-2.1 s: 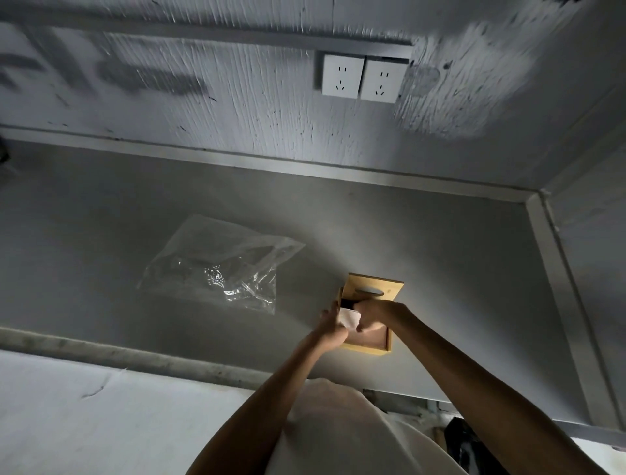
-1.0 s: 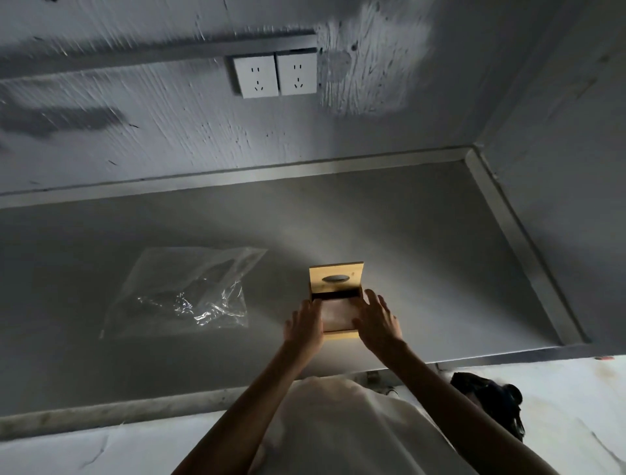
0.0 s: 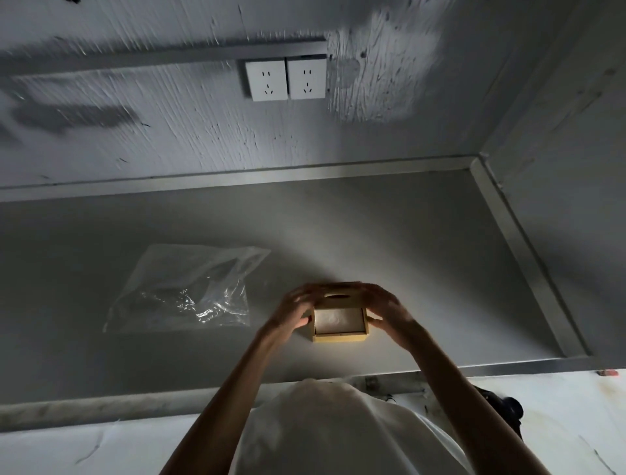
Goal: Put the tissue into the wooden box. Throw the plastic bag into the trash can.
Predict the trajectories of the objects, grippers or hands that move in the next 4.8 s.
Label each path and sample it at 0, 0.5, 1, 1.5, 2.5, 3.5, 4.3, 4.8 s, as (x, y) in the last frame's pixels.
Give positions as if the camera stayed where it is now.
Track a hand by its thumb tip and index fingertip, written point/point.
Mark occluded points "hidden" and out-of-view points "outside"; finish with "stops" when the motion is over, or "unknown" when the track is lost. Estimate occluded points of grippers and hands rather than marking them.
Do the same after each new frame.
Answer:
wooden tissue box with hinged lid: (340, 314) (340, 311) (336, 235) (336, 242) (322, 241) hidden hidden hidden
clear plastic bag: (186, 288) (186, 288) (186, 288) (186, 288) (229, 312) hidden hidden hidden
left hand: (322, 294)/(320, 284) (330, 319)/(327, 306) (326, 250)/(324, 242) (308, 250)/(309, 229) (227, 257)/(226, 249) unknown
right hand: (364, 286)/(356, 285) (358, 320)/(358, 307) (352, 247)/(346, 231) (350, 236)/(355, 229) (258, 275)/(260, 271) unknown

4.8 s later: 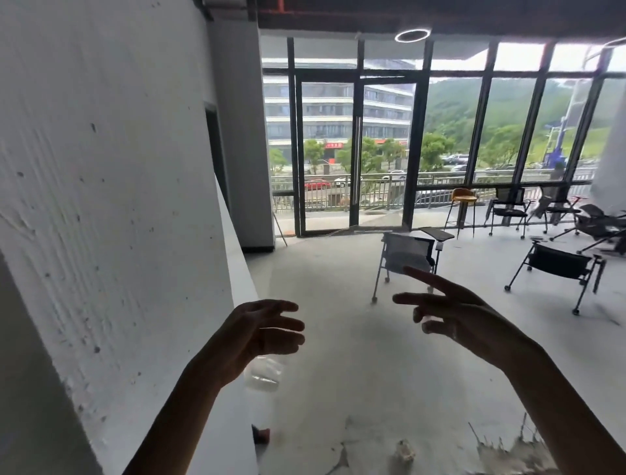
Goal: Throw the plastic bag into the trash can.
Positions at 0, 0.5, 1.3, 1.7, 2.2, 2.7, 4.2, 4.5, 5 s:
clear plastic bag: (352, 313) (381, 306) (417, 282) (388, 307) (392, 319) (402, 308) (362, 325) (365, 317) (369, 316)
left hand: (286, 304)/(299, 309) (292, 279)/(307, 276) (371, 273)/(371, 272) (346, 284)/(346, 277) (337, 304)/(336, 303) (337, 288)/(343, 278) (336, 310)/(333, 294) (330, 314)/(332, 311) (330, 314)/(334, 310)
right hand: (423, 304)/(405, 271) (444, 267)/(429, 268) (399, 234)/(400, 178) (423, 299)/(406, 291) (424, 297)/(408, 278) (438, 298)/(427, 288) (379, 302)/(372, 285) (385, 299)/(370, 295) (383, 311)/(371, 295)

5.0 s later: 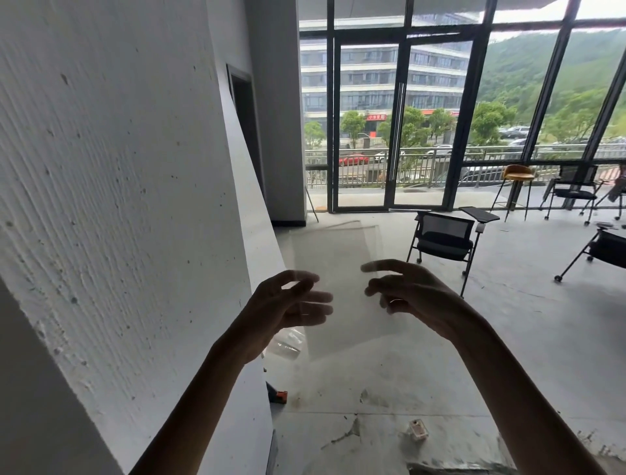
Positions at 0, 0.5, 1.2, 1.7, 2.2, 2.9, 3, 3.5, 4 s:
clear plastic bag: (342, 289) (354, 305) (350, 324) (346, 348) (304, 381) outside outside outside outside
left hand: (312, 285)/(319, 282) (296, 286)/(317, 275) (339, 312)/(339, 315) (333, 336)/(334, 345) (296, 374)/(296, 381) outside outside outside outside
right hand: (371, 286)/(362, 269) (382, 287)/(380, 275) (363, 285)/(375, 287) (358, 316)/(355, 309) (319, 363)/(307, 330) outside outside outside outside

